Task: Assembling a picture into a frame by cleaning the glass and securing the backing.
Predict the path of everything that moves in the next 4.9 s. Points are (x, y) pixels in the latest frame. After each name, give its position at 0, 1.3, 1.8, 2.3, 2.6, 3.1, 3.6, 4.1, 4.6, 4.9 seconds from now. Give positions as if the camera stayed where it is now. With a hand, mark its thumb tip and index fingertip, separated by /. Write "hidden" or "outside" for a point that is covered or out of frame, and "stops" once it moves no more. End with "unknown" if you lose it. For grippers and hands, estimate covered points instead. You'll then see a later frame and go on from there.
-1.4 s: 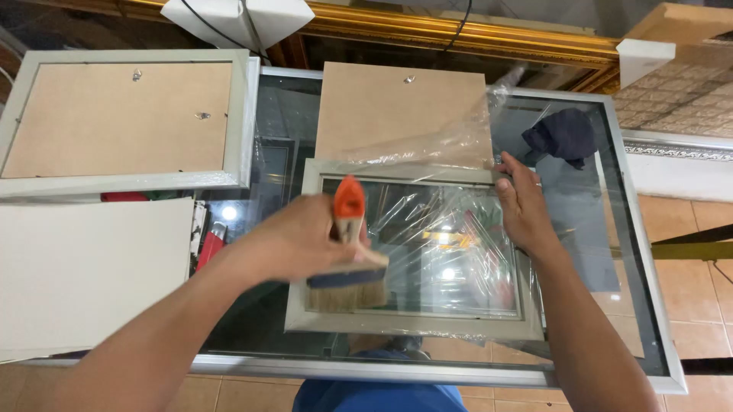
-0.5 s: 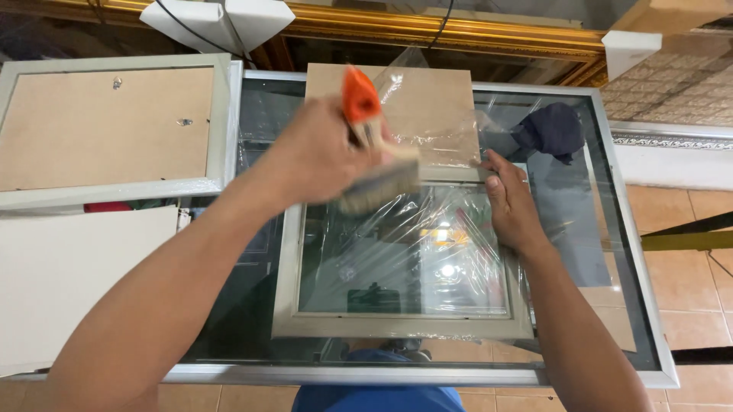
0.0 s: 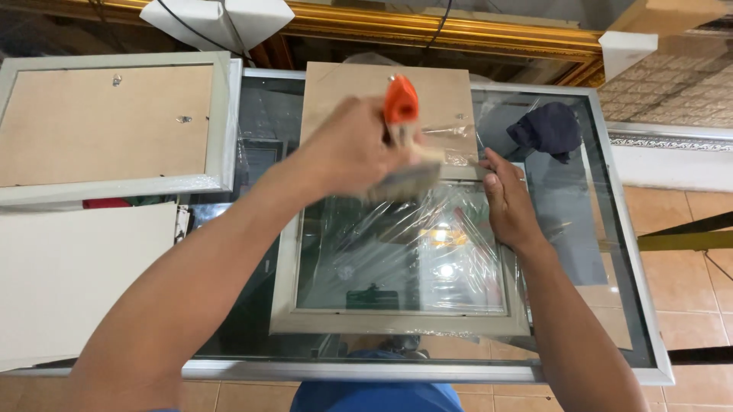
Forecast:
wide paintbrush with orange-tipped handle: (403, 147) (462, 166) (475, 168) (500, 201) (507, 140) (306, 165) (328, 210) (318, 319) (375, 209) (379, 320)
left hand: (408, 157)/(402, 147) (473, 170)/(472, 157) (483, 178)/(479, 157) (512, 204)/(505, 184) (519, 142)/(525, 117) (305, 165)/(299, 156) (348, 212)/(348, 213) (328, 337)/(338, 316) (388, 218)/(393, 218) (394, 332)/(396, 331)
right hand: (491, 177)/(486, 150) (514, 171)/(496, 145) (533, 169)/(508, 140) (562, 148)/(503, 150) (554, 147)/(509, 113) (509, 165)/(509, 135) (507, 167)/(509, 138) (505, 171)/(508, 146) (504, 168)/(509, 141) (504, 166)/(508, 139)

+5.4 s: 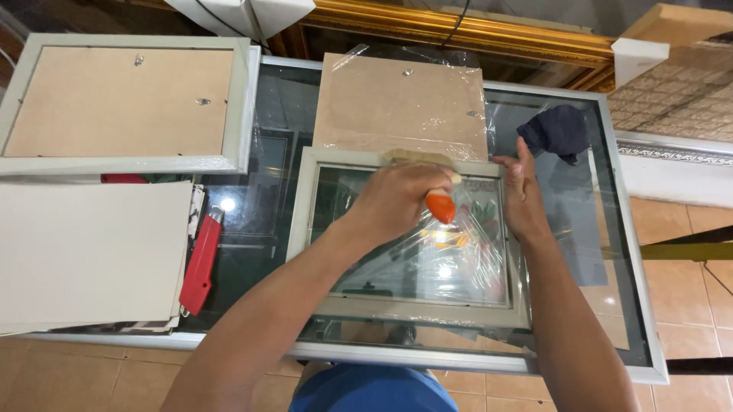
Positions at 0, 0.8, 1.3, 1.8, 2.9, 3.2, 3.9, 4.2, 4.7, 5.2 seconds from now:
wide paintbrush with orange-tipped handle: (428, 181) (459, 212) (495, 208) (510, 325) (358, 250) (478, 237) (402, 227) (560, 229) (496, 214) (369, 187)
left hand: (445, 184)/(449, 194) (469, 219)/(479, 225) (518, 201)/(525, 206) (530, 331)/(533, 318) (368, 271)/(345, 221) (301, 175)/(301, 171) (302, 167)/(302, 150) (301, 168)/(298, 147) (301, 166)/(301, 150) (312, 168)/(305, 150)
right hand: (515, 163)/(520, 137) (516, 163)/(519, 137) (580, 162)/(536, 132) (556, 163)/(522, 140) (336, 275)/(327, 220) (462, 241)/(461, 219) (383, 226)/(379, 207) (549, 227)/(539, 207) (485, 210)/(482, 188) (355, 182)/(354, 161)

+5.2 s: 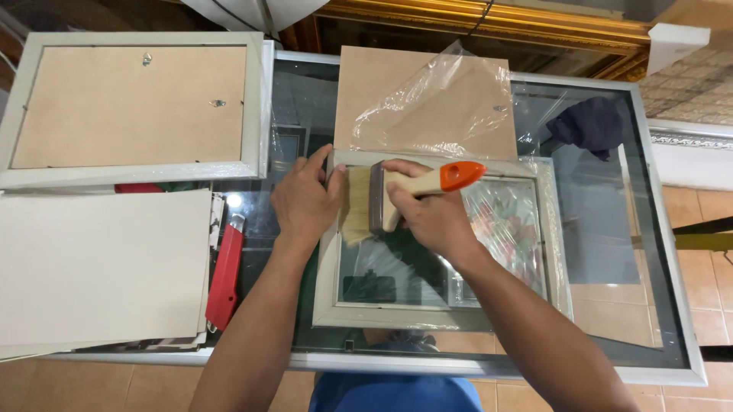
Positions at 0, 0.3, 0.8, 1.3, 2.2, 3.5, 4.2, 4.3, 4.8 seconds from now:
wide paintbrush with orange-tipped handle: (403, 191) (599, 221) (431, 201) (420, 220) (466, 250) (443, 246) (489, 231) (579, 241) (437, 211)
right hand: (389, 187)/(385, 164) (594, 213)/(585, 193) (423, 203)/(415, 179) (409, 218)/(402, 193) (459, 250)/(445, 223) (432, 245)/(425, 221) (476, 226)/(472, 202) (566, 234)/(567, 213) (428, 207)/(424, 184)

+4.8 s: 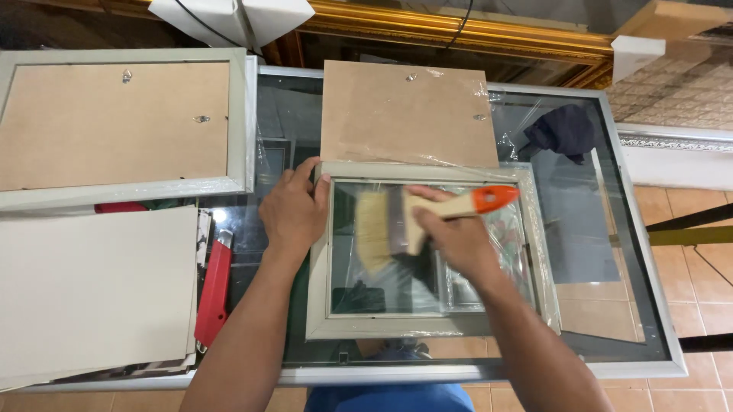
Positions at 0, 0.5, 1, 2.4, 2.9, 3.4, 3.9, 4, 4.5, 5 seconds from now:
wide paintbrush with orange-tipped handle: (424, 216) (428, 202) (562, 222) (515, 234) (594, 264) (506, 266) (401, 270) (461, 266) (390, 257) (512, 238)
right hand: (414, 213)/(409, 190) (422, 198)/(419, 178) (550, 214)/(550, 195) (505, 231)/(500, 208) (591, 258)/(580, 236) (496, 260)/(487, 237) (394, 270)/(382, 245) (452, 264)/(441, 239) (375, 256)/(369, 230) (501, 235)/(494, 211)

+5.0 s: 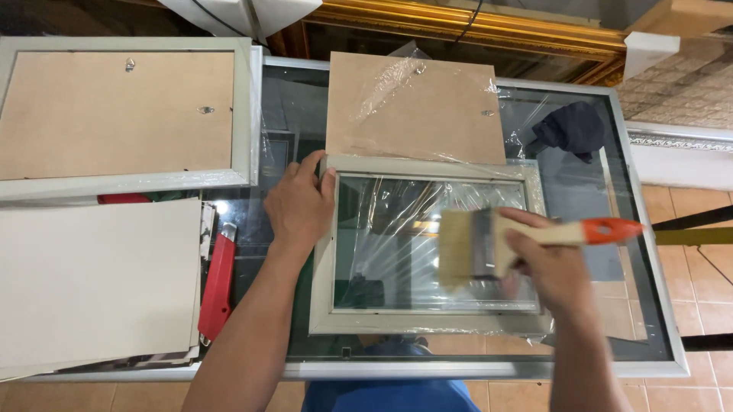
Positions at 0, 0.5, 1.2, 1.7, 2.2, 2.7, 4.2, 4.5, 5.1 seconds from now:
wide paintbrush with orange-tipped handle: (521, 240) (549, 238) (498, 224) (511, 267) (521, 278) (513, 271) (425, 238) (397, 252) (405, 274)
grey picture frame with glass and plastic wrap: (433, 244) (432, 246) (450, 244) (450, 244) (450, 244) (450, 244) (439, 244) stops
left hand: (329, 171)/(321, 156) (328, 169)/(319, 149) (440, 200)/(396, 219) (465, 260)/(470, 190) (443, 246)/(432, 236) (440, 266)/(430, 245) (330, 163)/(328, 158) (324, 159)/(322, 158) (332, 165)/(332, 153)
right hand: (509, 237)/(503, 213) (543, 237)/(551, 192) (496, 216)/(491, 184) (488, 266)/(493, 230) (495, 280)/(499, 246) (493, 269)/(490, 244) (419, 256)/(416, 239) (395, 278)/(384, 257) (397, 300)/(372, 275)

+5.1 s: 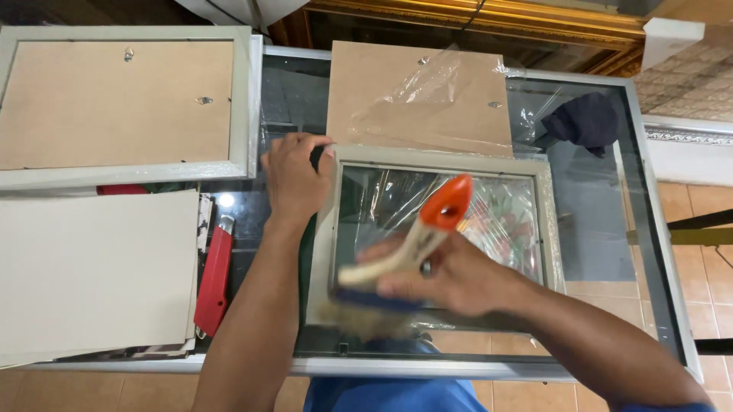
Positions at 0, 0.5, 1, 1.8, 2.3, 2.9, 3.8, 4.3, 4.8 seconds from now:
wide paintbrush with orange-tipped handle: (399, 265) (611, 184) (507, 246) (476, 243) (396, 234) (298, 216) (384, 226) (517, 218) (443, 241)
grey picture frame with glass and plastic wrap: (436, 237) (438, 238) (451, 241) (443, 234) (446, 235) (442, 235) stops
left hand: (328, 155)/(329, 143) (335, 154)/(330, 140) (506, 273)/(504, 246) (481, 255)/(484, 233) (413, 244)/(406, 222) (323, 223)/(317, 204) (393, 243)/(406, 217) (516, 235)/(529, 223) (447, 260)/(453, 244)
right hand: (388, 292)/(365, 267) (594, 189)/(597, 161) (587, 155)/(560, 147) (580, 153)/(542, 137) (589, 160)/(538, 141) (579, 155)/(532, 138) (576, 164)/(538, 139) (578, 157)/(539, 124) (569, 161)/(539, 135)

